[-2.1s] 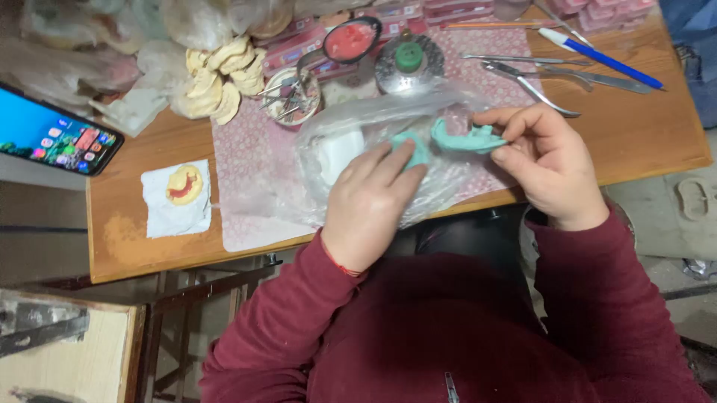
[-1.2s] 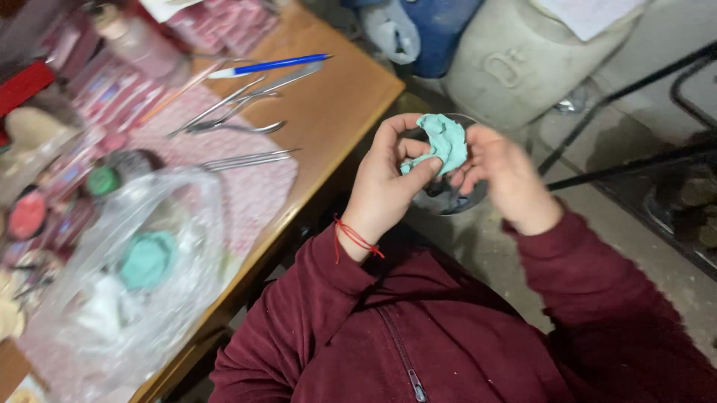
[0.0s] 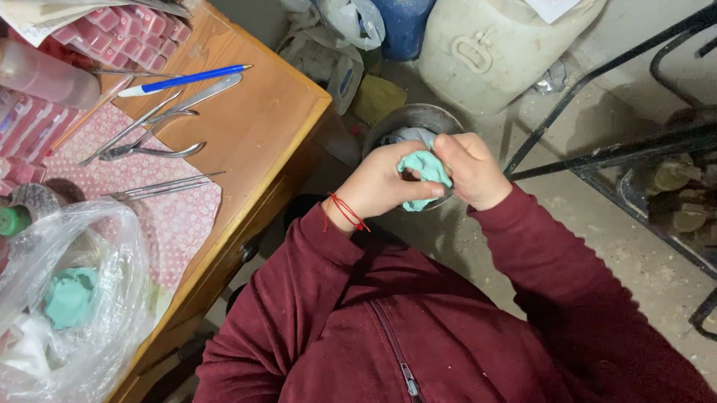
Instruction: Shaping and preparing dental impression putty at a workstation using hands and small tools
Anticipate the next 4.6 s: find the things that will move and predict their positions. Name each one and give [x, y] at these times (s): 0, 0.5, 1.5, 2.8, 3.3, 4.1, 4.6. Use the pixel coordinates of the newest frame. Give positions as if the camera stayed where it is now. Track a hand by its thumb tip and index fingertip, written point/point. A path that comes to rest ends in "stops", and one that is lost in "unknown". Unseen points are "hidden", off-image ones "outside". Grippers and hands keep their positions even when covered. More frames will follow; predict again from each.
teal horseshoe-shaped dental impression: [426, 176] [417, 158] [446, 131] [423, 167] [410, 152] [406, 170] [395, 160]
left hand: [443, 193]/[432, 169] [426, 163]/[415, 141] [437, 133]/[435, 111] [429, 169]/[427, 150] [407, 148]/[406, 131] [406, 161]/[407, 146] [406, 168]/[392, 142]
right hand: [433, 132]/[451, 174] [452, 124]/[441, 173] [474, 130]/[452, 163] [448, 126]/[434, 142] [430, 133]/[447, 168] [398, 144]/[432, 157] [433, 139]/[428, 120]

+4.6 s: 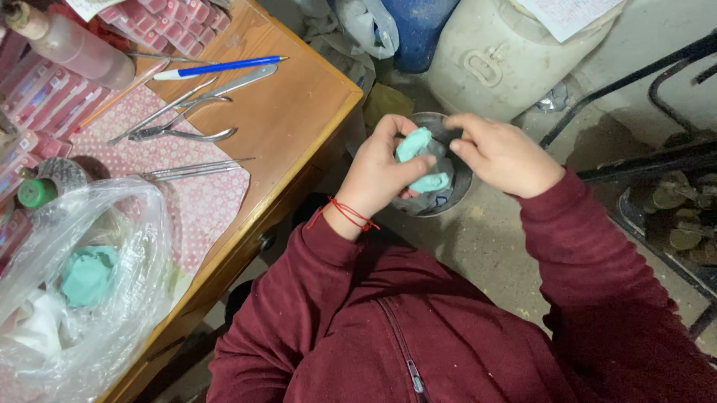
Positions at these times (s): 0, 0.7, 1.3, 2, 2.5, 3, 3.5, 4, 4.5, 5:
teal horseshoe-shaped dental impression: [420, 159] [426, 176] [426, 180] [417, 162] [415, 161] [427, 165] [325, 188] outside outside outside
wooden desk drawer: [261, 235] [261, 235] [261, 235] [261, 235] [261, 235] [261, 235] [261, 235] [258, 245] [307, 281] [307, 281]
left hand: [431, 166]/[417, 142] [435, 175]/[432, 157] [440, 178]/[421, 150] [429, 157]/[425, 161] [426, 153]/[426, 159] [438, 161]/[438, 158] [342, 204]/[341, 192] outside outside outside
right hand: [455, 142]/[450, 125] [435, 152]/[454, 174] [435, 154]/[439, 176] [438, 158]/[447, 192] [431, 144]/[436, 174] [459, 153]/[456, 185] [425, 194]/[409, 150] [284, 279]/[264, 260] [330, 324]/[336, 316] [299, 332]/[300, 327]

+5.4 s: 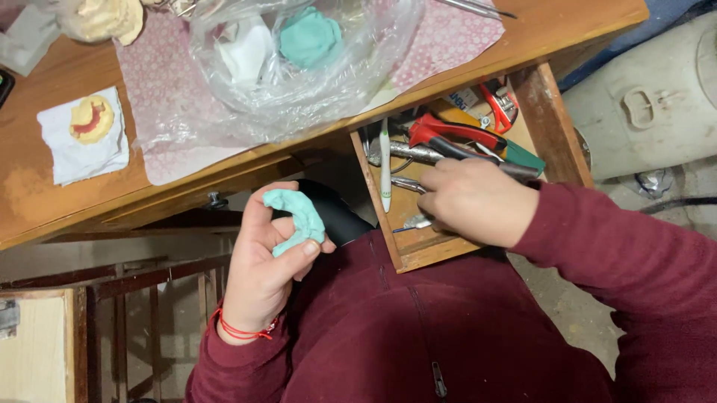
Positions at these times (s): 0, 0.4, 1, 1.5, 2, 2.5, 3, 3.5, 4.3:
teal horseshoe-shaped dental impression: [298, 218] [297, 229] [326, 197] [509, 139] [666, 120] [681, 127] [647, 133] [627, 135] [613, 139]
wooden desk drawer: [470, 168] [470, 168] [457, 166] [424, 115] stops
yellow and silver utility knife: [431, 219] [430, 201] [558, 234] [540, 120] [704, 157] [712, 120] [675, 128] [647, 131] [626, 127]
left hand: [316, 242]/[294, 190] [316, 253]/[294, 198] [341, 222]/[316, 163] [520, 174]/[509, 102] [662, 147]/[680, 87] [674, 149]/[701, 97] [640, 154]/[659, 107] [631, 155]/[630, 113] [610, 151]/[615, 109]
right hand: [435, 217]/[440, 211] [430, 204]/[435, 198] [555, 241]/[534, 221] [535, 128]/[531, 119] [711, 143]/[682, 144] [681, 171]/[672, 113] [663, 156]/[635, 113] [647, 158]/[623, 155] [624, 177]/[608, 151]

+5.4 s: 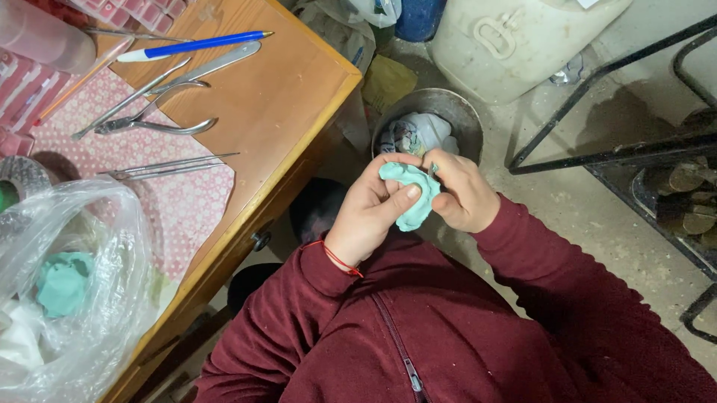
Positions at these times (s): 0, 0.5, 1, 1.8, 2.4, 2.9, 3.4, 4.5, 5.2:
teal horseshoe-shaped dental impression: [414, 194] [407, 188] [415, 197] [402, 183] [412, 192] [398, 178] [397, 180] [386, 169] [379, 169]
yellow and silver utility knife: [434, 172] [424, 170] [433, 174] [419, 172] [434, 173] [423, 175] [416, 161] [418, 173] [407, 174]
left hand: [418, 188]/[417, 160] [409, 186]/[407, 162] [419, 192]/[422, 166] [401, 175]/[401, 161] [418, 192]/[416, 161] [402, 178]/[398, 150] [403, 179]/[401, 152] [392, 171]/[383, 144] [384, 170]/[366, 148]
right hand: [438, 210]/[425, 171] [427, 185]/[427, 191] [428, 240]/[431, 176] [414, 206]/[429, 193] [435, 251]/[429, 174] [419, 224]/[422, 192] [419, 234]/[422, 179] [401, 210]/[422, 177] [397, 182]/[414, 190]

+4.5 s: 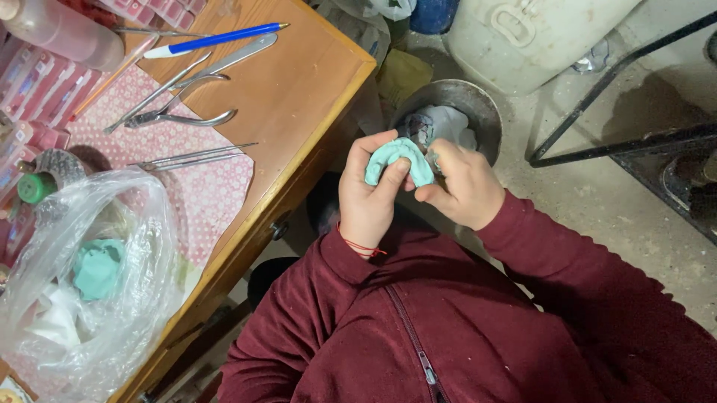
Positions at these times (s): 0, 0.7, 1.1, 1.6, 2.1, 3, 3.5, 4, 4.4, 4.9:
teal horseshoe-shaped dental impression: [399, 158] [392, 158] [407, 177] [416, 191] [411, 183] [407, 194] [402, 192] [398, 178] [386, 169] [385, 166]
yellow and silver utility knife: [432, 162] [420, 164] [444, 164] [435, 167] [430, 163] [433, 184] [419, 166] [430, 163] [423, 164] [416, 158]
left hand: [406, 160]/[396, 133] [398, 159]/[379, 137] [416, 179]/[405, 147] [420, 190]/[423, 155] [414, 180]/[414, 151] [407, 192]/[410, 162] [405, 190]/[405, 161] [404, 182]/[388, 135] [392, 171]/[384, 140] [388, 166]/[372, 142]
right hand: [415, 200]/[436, 167] [411, 171]/[428, 179] [434, 234]/[435, 156] [432, 244]/[434, 171] [429, 233]/[428, 174] [424, 242]/[430, 185] [430, 237]/[424, 180] [422, 242]/[427, 170] [413, 198]/[430, 178] [410, 164]/[419, 176]

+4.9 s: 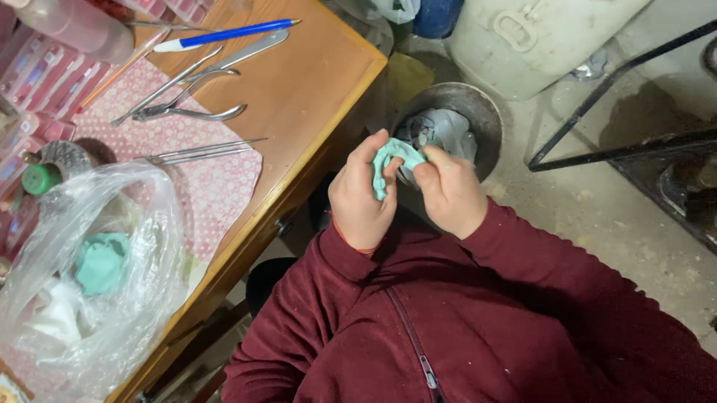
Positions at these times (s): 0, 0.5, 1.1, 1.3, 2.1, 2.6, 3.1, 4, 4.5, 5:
teal horseshoe-shaped dental impression: [394, 161] [387, 151] [421, 167] [414, 180] [419, 188] [421, 190] [423, 187] [430, 184] [426, 174] [429, 183]
yellow and silver utility knife: [423, 154] [418, 164] [464, 153] [461, 149] [441, 159] [444, 154] [446, 164] [441, 155] [473, 141] [476, 142]
left hand: [397, 161]/[381, 136] [389, 148]/[370, 124] [439, 190]/[417, 152] [431, 183]/[430, 145] [423, 193]/[424, 162] [425, 191]/[437, 166] [428, 188]/[433, 158] [417, 178]/[435, 146] [434, 199]/[411, 129] [432, 201]/[423, 140]
right hand: [419, 160]/[426, 173] [415, 168]/[418, 187] [432, 162]/[441, 150] [431, 167]/[438, 138] [430, 188]/[446, 151] [433, 192]/[443, 154] [432, 180]/[448, 161] [439, 164]/[442, 160] [465, 154]/[486, 143] [482, 144]/[472, 159]

